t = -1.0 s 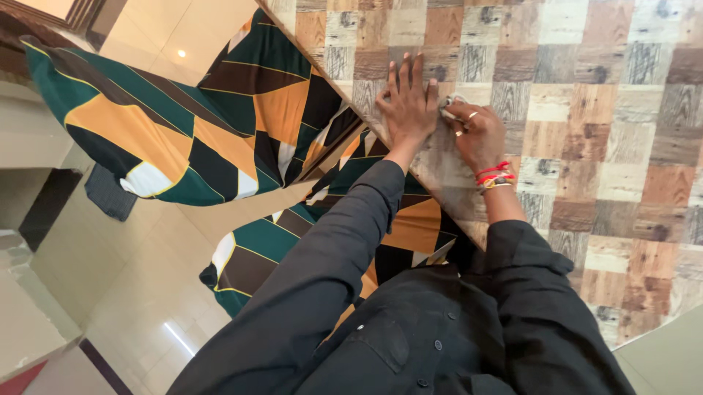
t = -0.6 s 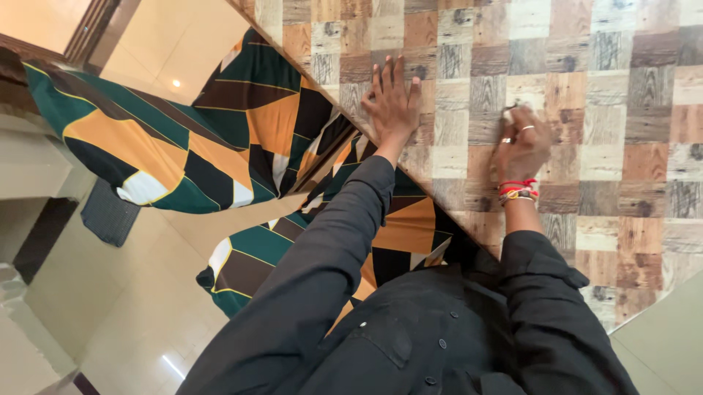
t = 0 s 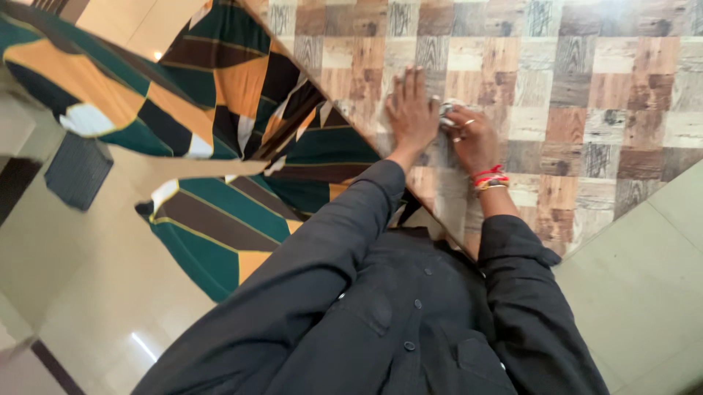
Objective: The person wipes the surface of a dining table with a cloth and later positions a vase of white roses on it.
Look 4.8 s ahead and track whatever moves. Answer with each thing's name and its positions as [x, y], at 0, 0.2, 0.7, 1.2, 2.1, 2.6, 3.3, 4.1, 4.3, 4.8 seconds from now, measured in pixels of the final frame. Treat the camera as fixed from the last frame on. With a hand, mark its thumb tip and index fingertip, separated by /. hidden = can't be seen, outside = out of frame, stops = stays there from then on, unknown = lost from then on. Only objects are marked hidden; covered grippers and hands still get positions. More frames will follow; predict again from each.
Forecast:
small crumpled grey-white cloth: [448, 113] [502, 123] [570, 100] [523, 90] [539, 122] [509, 129] [502, 43] [443, 18] [469, 73] [540, 149]
left hand: [433, 100]/[417, 69] [484, 120]/[482, 90] [508, 132]/[511, 100] [515, 119]/[513, 98] [504, 124]/[497, 103] [493, 123]/[491, 109] [429, 38]/[422, 5] [430, 40]/[427, 14] [429, 44]/[426, 24] [523, 120]/[513, 114]
right hand: [451, 130]/[448, 116] [499, 137]/[497, 123] [562, 109]/[570, 99] [520, 95]/[526, 85] [539, 135]/[540, 121] [509, 134]/[511, 124] [499, 55]/[500, 39] [449, 39]/[443, 20] [477, 95]/[468, 72] [545, 166]/[542, 146]

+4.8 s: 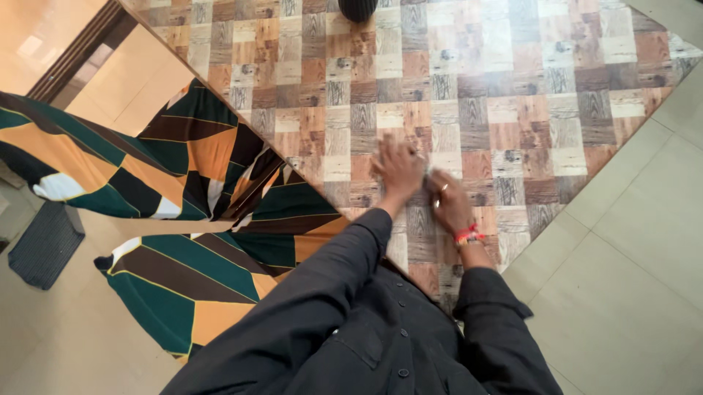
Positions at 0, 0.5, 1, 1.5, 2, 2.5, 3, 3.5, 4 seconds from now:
small crumpled grey-white cloth: [432, 179] [495, 180] [487, 185] [431, 147] [390, 80] [394, 70] [393, 74] [404, 88] [416, 171]
black vase of white roses: [357, 9] [357, 9] [357, 9] [357, 9] [357, 9] [341, 9] [340, 15] [354, 14] [354, 14]
left hand: [415, 156]/[407, 152] [450, 191]/[446, 178] [453, 189]/[450, 176] [410, 144]/[407, 131] [345, 35]/[321, 14] [349, 7]/outside [347, 10]/outside [379, 150]/[374, 127] [404, 189]/[401, 181]
right hand: [439, 193]/[432, 176] [487, 189]/[492, 180] [484, 188]/[483, 184] [434, 149]/[428, 132] [389, 84]/[384, 73] [389, 79]/[384, 70] [388, 81]/[384, 73] [402, 93]/[399, 83] [416, 185]/[414, 170]

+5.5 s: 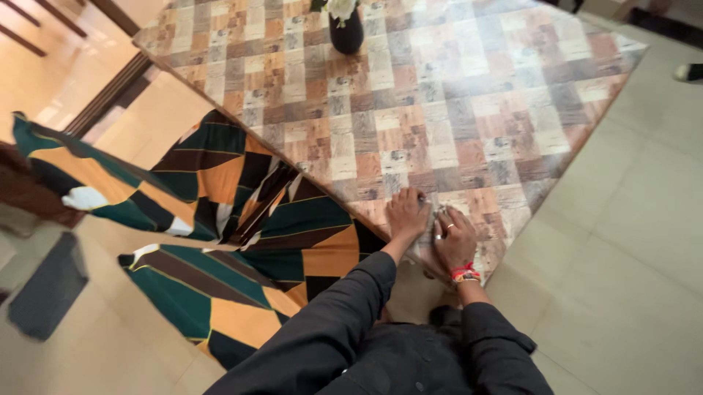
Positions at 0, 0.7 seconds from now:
small crumpled grey-white cloth: [440, 215] [436, 181]
left hand: [429, 204]/[421, 196] [424, 161]/[414, 160]
right hand: [441, 221]/[442, 212] [444, 186]/[439, 181]

